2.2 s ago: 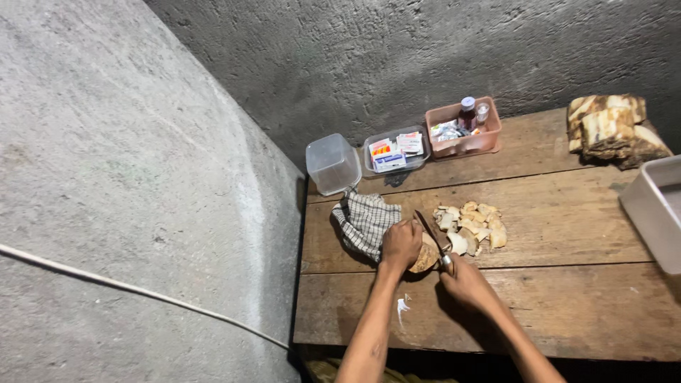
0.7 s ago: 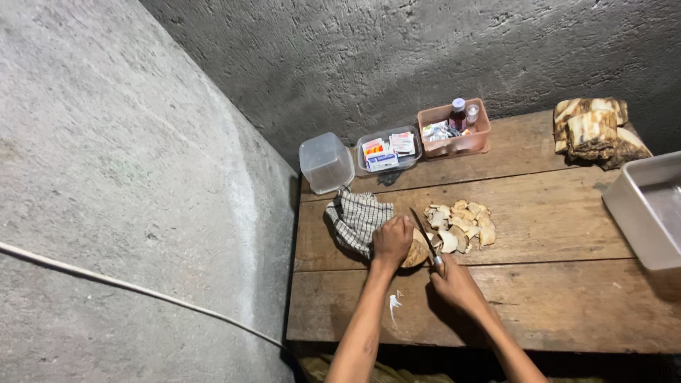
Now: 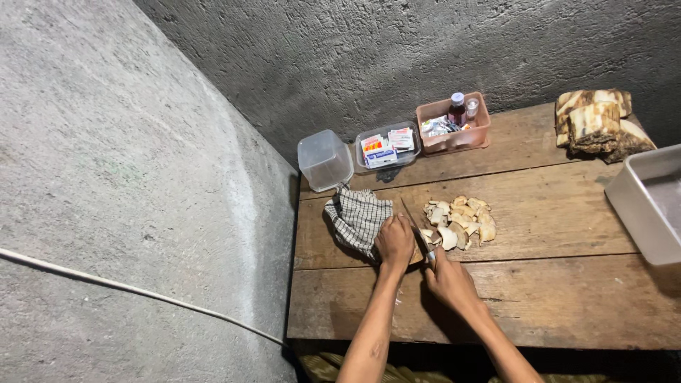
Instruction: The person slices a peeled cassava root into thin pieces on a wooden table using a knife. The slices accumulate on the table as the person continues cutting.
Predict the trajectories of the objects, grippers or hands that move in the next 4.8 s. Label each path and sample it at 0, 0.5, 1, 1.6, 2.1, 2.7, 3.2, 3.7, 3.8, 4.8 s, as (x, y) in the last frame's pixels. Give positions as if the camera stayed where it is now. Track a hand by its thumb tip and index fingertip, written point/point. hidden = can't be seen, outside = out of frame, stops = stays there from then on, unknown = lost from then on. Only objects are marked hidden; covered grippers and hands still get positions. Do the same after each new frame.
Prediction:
kitchen knife: (420, 234) (424, 235) (432, 258) (438, 261) (421, 227) (424, 229) (433, 250) (423, 229) (426, 232) (441, 265)
right hand: (429, 270)/(438, 257) (431, 270)/(440, 258) (439, 288)/(447, 282) (441, 294)/(452, 291) (425, 260)/(433, 249) (427, 261)/(436, 253) (436, 283)/(444, 278) (428, 262)/(437, 254) (430, 267)/(437, 258) (444, 300)/(453, 297)

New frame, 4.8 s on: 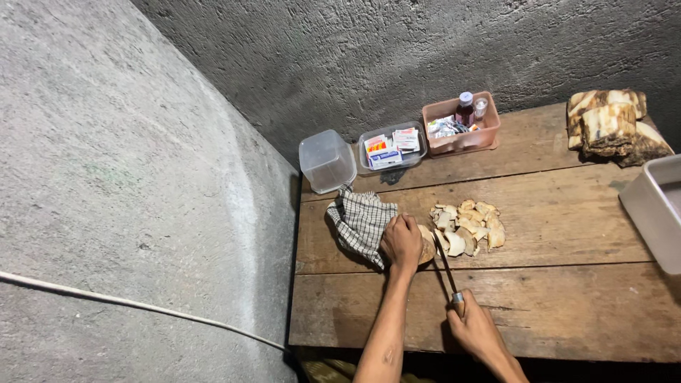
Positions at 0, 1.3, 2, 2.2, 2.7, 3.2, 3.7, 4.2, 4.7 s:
kitchen knife: (448, 272) (438, 247) (443, 253) (436, 257) (426, 248) (425, 242) (421, 236) (420, 228) (439, 263)
left hand: (406, 214)/(409, 225) (407, 213)/(409, 221) (424, 227)/(418, 216) (416, 231)/(408, 222) (407, 229)/(404, 222) stops
right hand: (452, 310)/(461, 306) (441, 281)/(450, 273) (442, 286)/(450, 283) (438, 289)/(447, 280) (436, 286)/(444, 276) (442, 287)/(447, 267) (436, 281)/(444, 256) (433, 267)/(440, 251) (451, 299)/(462, 289)

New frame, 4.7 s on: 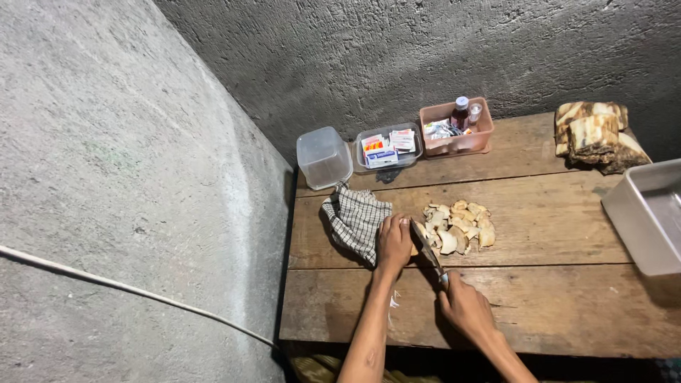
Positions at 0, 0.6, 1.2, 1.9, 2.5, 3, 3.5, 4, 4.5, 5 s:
kitchen knife: (431, 256) (414, 224) (422, 226) (419, 226) (421, 228) (429, 244) (433, 257) (421, 227) (446, 265) (432, 251)
right hand: (442, 291)/(452, 281) (427, 257)/(434, 249) (428, 259)/(438, 251) (426, 260)/(435, 253) (427, 256)/(435, 250) (433, 277)/(440, 274) (436, 291)/(444, 286) (426, 259)/(432, 255) (454, 299)/(461, 293) (435, 287)/(441, 278)

